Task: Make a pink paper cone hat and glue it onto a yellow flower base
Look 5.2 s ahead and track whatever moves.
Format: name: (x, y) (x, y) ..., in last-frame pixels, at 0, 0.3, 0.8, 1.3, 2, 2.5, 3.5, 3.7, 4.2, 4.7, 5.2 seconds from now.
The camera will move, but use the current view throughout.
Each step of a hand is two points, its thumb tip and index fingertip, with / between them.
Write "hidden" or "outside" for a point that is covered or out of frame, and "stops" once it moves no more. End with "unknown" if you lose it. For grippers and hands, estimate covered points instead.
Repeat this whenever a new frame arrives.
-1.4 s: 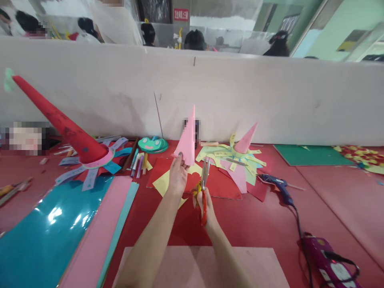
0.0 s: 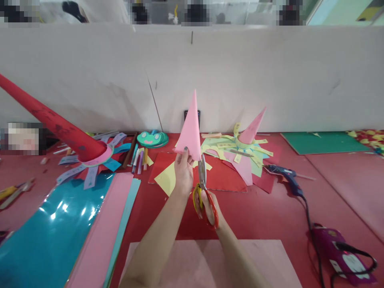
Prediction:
plain pink paper cone: (191, 134) (191, 134) (192, 134) (189, 137) (186, 138) (185, 138) (170, 133) (158, 133) (160, 130) (172, 133) (204, 154)
scissors with red and yellow handles: (203, 192) (204, 192) (204, 192) (200, 193) (200, 195) (200, 195) (197, 195) (210, 189) (249, 178) (251, 182) (251, 182)
left hand: (189, 147)/(188, 147) (190, 149)/(189, 148) (189, 149)/(190, 148) (184, 148)/(186, 144) (184, 150)/(189, 146) (186, 151)/(188, 145) (173, 150)/(177, 141) (161, 150)/(162, 139) (162, 149)/(163, 137) (170, 148)/(172, 139) (195, 165)/(202, 160)
right hand: (201, 190)/(198, 203) (202, 189)/(200, 203) (201, 190)/(200, 203) (201, 195)/(197, 205) (197, 196)/(195, 204) (196, 198)/(194, 203) (190, 203)/(196, 206) (199, 190)/(208, 197) (245, 182)/(249, 179) (216, 166)/(213, 168) (224, 163)/(211, 161)

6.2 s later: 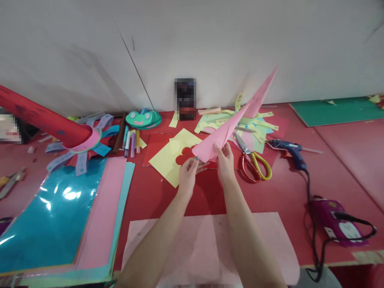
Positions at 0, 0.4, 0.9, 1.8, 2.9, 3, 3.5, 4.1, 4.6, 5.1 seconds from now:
plain pink paper cone: (218, 137) (212, 140) (214, 138) (209, 142) (207, 141) (208, 141) (206, 142) (208, 140) (208, 141) (214, 139)
left hand: (199, 156)/(201, 159) (203, 158)/(202, 161) (210, 161)/(205, 163) (209, 162)/(206, 163) (205, 160)/(205, 160) (207, 161)/(205, 161) (207, 160)/(206, 161) (196, 157)/(206, 162) (208, 160)/(209, 163) (205, 159)/(203, 169)
right hand: (216, 144)/(216, 141) (209, 146)/(212, 136) (208, 147)/(214, 137) (207, 149)/(209, 139) (203, 149)/(206, 143) (204, 149)/(207, 142) (204, 148)/(206, 141) (206, 148)/(207, 140) (208, 146)/(210, 137) (210, 146)/(217, 134)

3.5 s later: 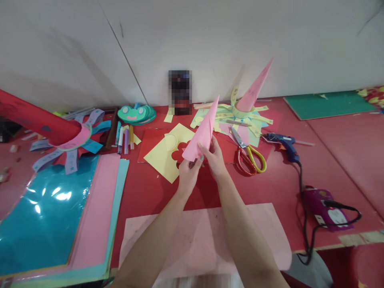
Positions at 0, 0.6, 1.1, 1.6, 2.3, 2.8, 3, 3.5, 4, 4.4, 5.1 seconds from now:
plain pink paper cone: (202, 136) (203, 135) (204, 135) (210, 133) (210, 133) (201, 136) (200, 135) (201, 136) (201, 136) (201, 136) (205, 135)
left hand: (203, 154)/(202, 156) (192, 152)/(202, 157) (203, 155)/(204, 158) (201, 154)/(199, 164) (204, 156)/(202, 162) (201, 152)/(200, 159) (199, 152)/(200, 158) (201, 153)/(199, 159) (201, 154)/(199, 157) (195, 151)/(199, 162) (207, 158)/(204, 158)
right hand: (200, 143)/(202, 136) (201, 142)/(202, 135) (204, 141)/(206, 131) (206, 140)/(212, 128) (208, 139)/(211, 128) (201, 143)/(201, 136) (199, 143)/(199, 137) (199, 143)/(200, 137) (199, 143)/(200, 137) (199, 143)/(199, 137) (205, 140)/(206, 133)

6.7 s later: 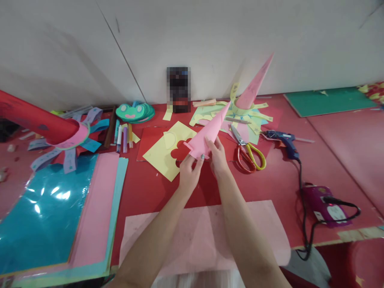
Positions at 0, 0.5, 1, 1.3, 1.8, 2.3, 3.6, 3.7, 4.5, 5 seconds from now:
plain pink paper cone: (207, 135) (209, 134) (208, 134) (208, 134) (209, 133) (205, 138) (209, 135) (208, 136) (200, 147) (200, 148)
left hand: (202, 155)/(205, 156) (196, 150)/(195, 158) (197, 151)/(199, 158) (196, 151)/(197, 160) (195, 151)/(194, 162) (206, 156)/(203, 158) (187, 150)/(198, 157) (180, 149)/(197, 154) (191, 149)/(190, 151) (190, 149)/(189, 153)
right hand: (206, 137)/(205, 134) (206, 138)/(206, 132) (206, 137)/(207, 131) (202, 140)/(207, 131) (202, 141)/(207, 131) (206, 136)/(202, 140) (206, 139)/(207, 132) (208, 138)/(205, 134) (204, 139)/(195, 142) (203, 140)/(196, 142)

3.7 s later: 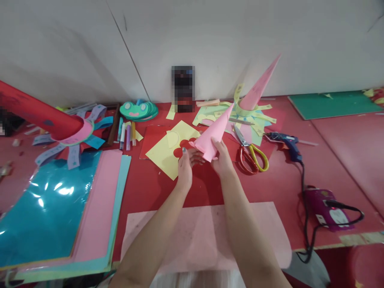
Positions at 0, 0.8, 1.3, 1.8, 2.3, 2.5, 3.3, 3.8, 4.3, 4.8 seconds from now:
plain pink paper cone: (212, 136) (203, 147) (203, 147) (212, 136) (216, 133) (216, 134) (217, 133) (218, 132) (214, 133) (214, 134)
left hand: (184, 147)/(200, 154) (194, 148)/(193, 150) (193, 148)/(192, 152) (183, 146)/(186, 152) (200, 151)/(199, 153) (199, 151)/(199, 155) (198, 151)/(196, 157) (197, 148)/(199, 155) (202, 150)/(198, 154) (199, 148)/(199, 154)
right hand: (212, 137)/(208, 134) (207, 139)/(199, 142) (206, 140)/(199, 142) (213, 136)/(213, 134) (211, 137)/(218, 126) (209, 138)/(218, 126) (206, 139)/(220, 125) (210, 137)/(219, 127) (208, 138)/(213, 131) (208, 138)/(213, 130)

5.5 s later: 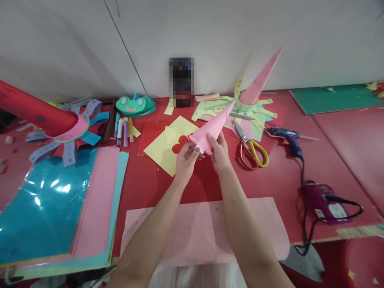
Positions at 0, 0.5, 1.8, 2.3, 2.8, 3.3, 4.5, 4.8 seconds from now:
plain pink paper cone: (211, 130) (214, 129) (214, 128) (208, 129) (207, 129) (207, 129) (211, 136) (210, 138)
left hand: (201, 146)/(198, 146) (201, 145)/(200, 150) (201, 146)/(198, 151) (199, 144)/(197, 152) (198, 145)/(193, 154) (196, 143)/(195, 154) (202, 148)/(205, 151) (192, 146)/(194, 146)
right hand: (208, 133)/(209, 129) (208, 133)/(213, 124) (208, 133)/(214, 123) (203, 134)/(212, 120) (201, 135)/(209, 122) (203, 135)/(211, 122) (219, 128)/(207, 130) (217, 130)/(207, 132)

